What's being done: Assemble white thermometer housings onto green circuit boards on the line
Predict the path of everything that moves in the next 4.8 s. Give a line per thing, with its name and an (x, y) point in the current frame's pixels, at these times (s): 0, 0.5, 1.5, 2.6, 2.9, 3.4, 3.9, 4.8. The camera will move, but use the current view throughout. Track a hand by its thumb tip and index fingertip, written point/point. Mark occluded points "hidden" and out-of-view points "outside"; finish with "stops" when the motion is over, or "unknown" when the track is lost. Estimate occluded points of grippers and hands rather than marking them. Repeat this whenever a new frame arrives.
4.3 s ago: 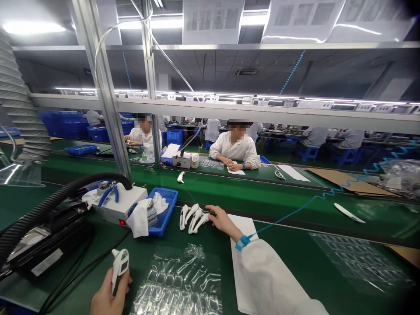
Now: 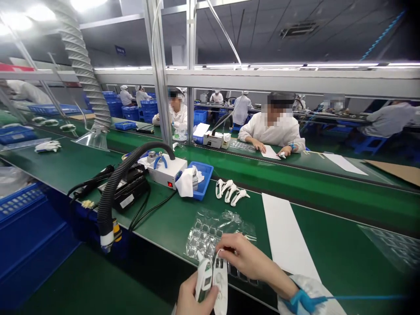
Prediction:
white thermometer body with green circuit board: (203, 279) (182, 269) (193, 269) (100, 281) (82, 291) (108, 295) (125, 296) (172, 273)
white thermometer front cover: (220, 283) (192, 276) (207, 273) (86, 276) (67, 284) (105, 294) (128, 299) (172, 272)
left hand: (217, 284)/(214, 284) (198, 270)/(196, 270) (206, 271)/(206, 270) (87, 272)/(110, 273) (64, 286)/(93, 282) (97, 281)/(121, 275) (119, 280)/(137, 276) (180, 267)/(182, 263)
right hand: (220, 252)/(216, 258) (223, 229)/(224, 235) (212, 251)/(219, 262) (116, 250)/(113, 273) (102, 254)/(97, 277) (143, 266)/(132, 286) (161, 275)/(146, 291) (174, 290)/(170, 270)

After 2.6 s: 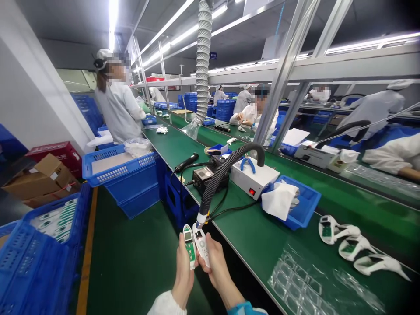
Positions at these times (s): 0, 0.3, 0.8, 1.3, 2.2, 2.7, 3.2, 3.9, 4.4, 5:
white thermometer body with green circuit board: (190, 246) (180, 245) (202, 267) (230, 290) outside outside outside outside hidden hidden
white thermometer front cover: (201, 244) (192, 242) (237, 284) outside outside outside outside outside hidden hidden
left hand: (184, 233)/(195, 244) (173, 234)/(185, 242) (194, 247)/(206, 253) (218, 264)/(226, 270) (287, 307)/(279, 298) unknown
right hand: (205, 230)/(199, 246) (197, 227)/(189, 241) (238, 267)/(222, 277) (263, 296)/(240, 297) outside/(266, 296) unknown

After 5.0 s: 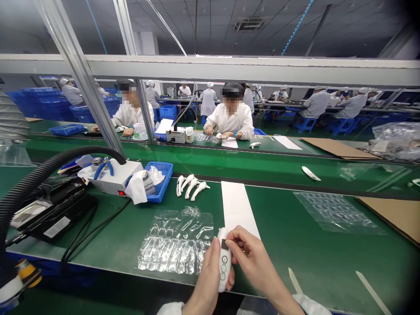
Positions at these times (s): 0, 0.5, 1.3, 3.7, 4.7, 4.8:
white thermometer body with green circuit board: (224, 260) (220, 258) (138, 164) stops
white thermometer front cover: (224, 260) (221, 259) (137, 163) stops
white thermometer body with green circuit board: (199, 190) (199, 190) (210, 191) (141, 283) (136, 288) (136, 288)
white thermometer front cover: (311, 173) (311, 173) (311, 173) (114, 288) (102, 298) (103, 297)
left hand: (216, 237)/(232, 258) (218, 239)/(228, 264) (213, 199)/(209, 190) (149, 284)/(149, 290) (148, 285)/(146, 294) (148, 285)/(147, 294)
right hand: (227, 239)/(229, 249) (224, 249)/(216, 249) (214, 180)/(214, 185) (168, 233)/(167, 237) (150, 254)/(154, 264) (150, 253)/(155, 264)

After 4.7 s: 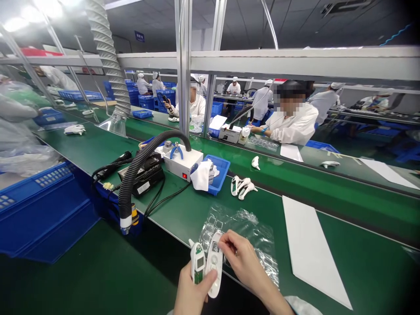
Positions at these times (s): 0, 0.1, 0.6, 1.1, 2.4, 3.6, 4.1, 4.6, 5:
white thermometer body with green circuit board: (198, 262) (198, 262) (197, 266) (121, 272) (134, 277) (185, 268) (231, 263) (274, 258) (306, 254)
white thermometer front cover: (215, 264) (215, 264) (213, 266) (135, 253) (163, 273) (190, 268) (236, 262) (274, 258) (300, 254)
left hand: (218, 267)/(211, 273) (218, 267)/(211, 273) (214, 271)/(208, 277) (120, 257)/(135, 256) (128, 259)/(142, 258) (193, 264)/(194, 254) unknown
right hand: (220, 240)/(223, 251) (220, 240)/(223, 251) (214, 249)/(222, 252) (140, 240)/(140, 250) (168, 259)/(154, 270) (187, 287)/(185, 263) unknown

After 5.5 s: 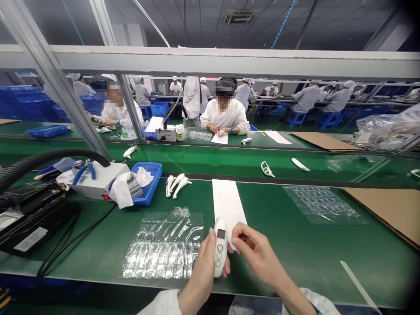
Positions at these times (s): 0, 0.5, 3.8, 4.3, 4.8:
white thermometer body with green circuit board: (220, 248) (212, 256) (187, 148) stops
white thermometer front cover: (220, 248) (213, 255) (186, 147) stops
left hand: (211, 228)/(229, 247) (200, 236)/(219, 254) unknown
right hand: (232, 236)/(236, 244) (214, 237)/(216, 248) (248, 166)/(249, 170) outside (255, 182)/(256, 185)

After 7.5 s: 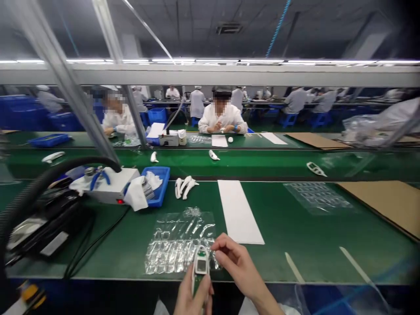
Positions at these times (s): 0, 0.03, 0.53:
left hand: (209, 273)/(208, 271) (209, 273)/(208, 271) (209, 274)/(206, 261)
right hand: (216, 252)/(212, 253) (214, 252)/(210, 253) (206, 261)/(208, 267)

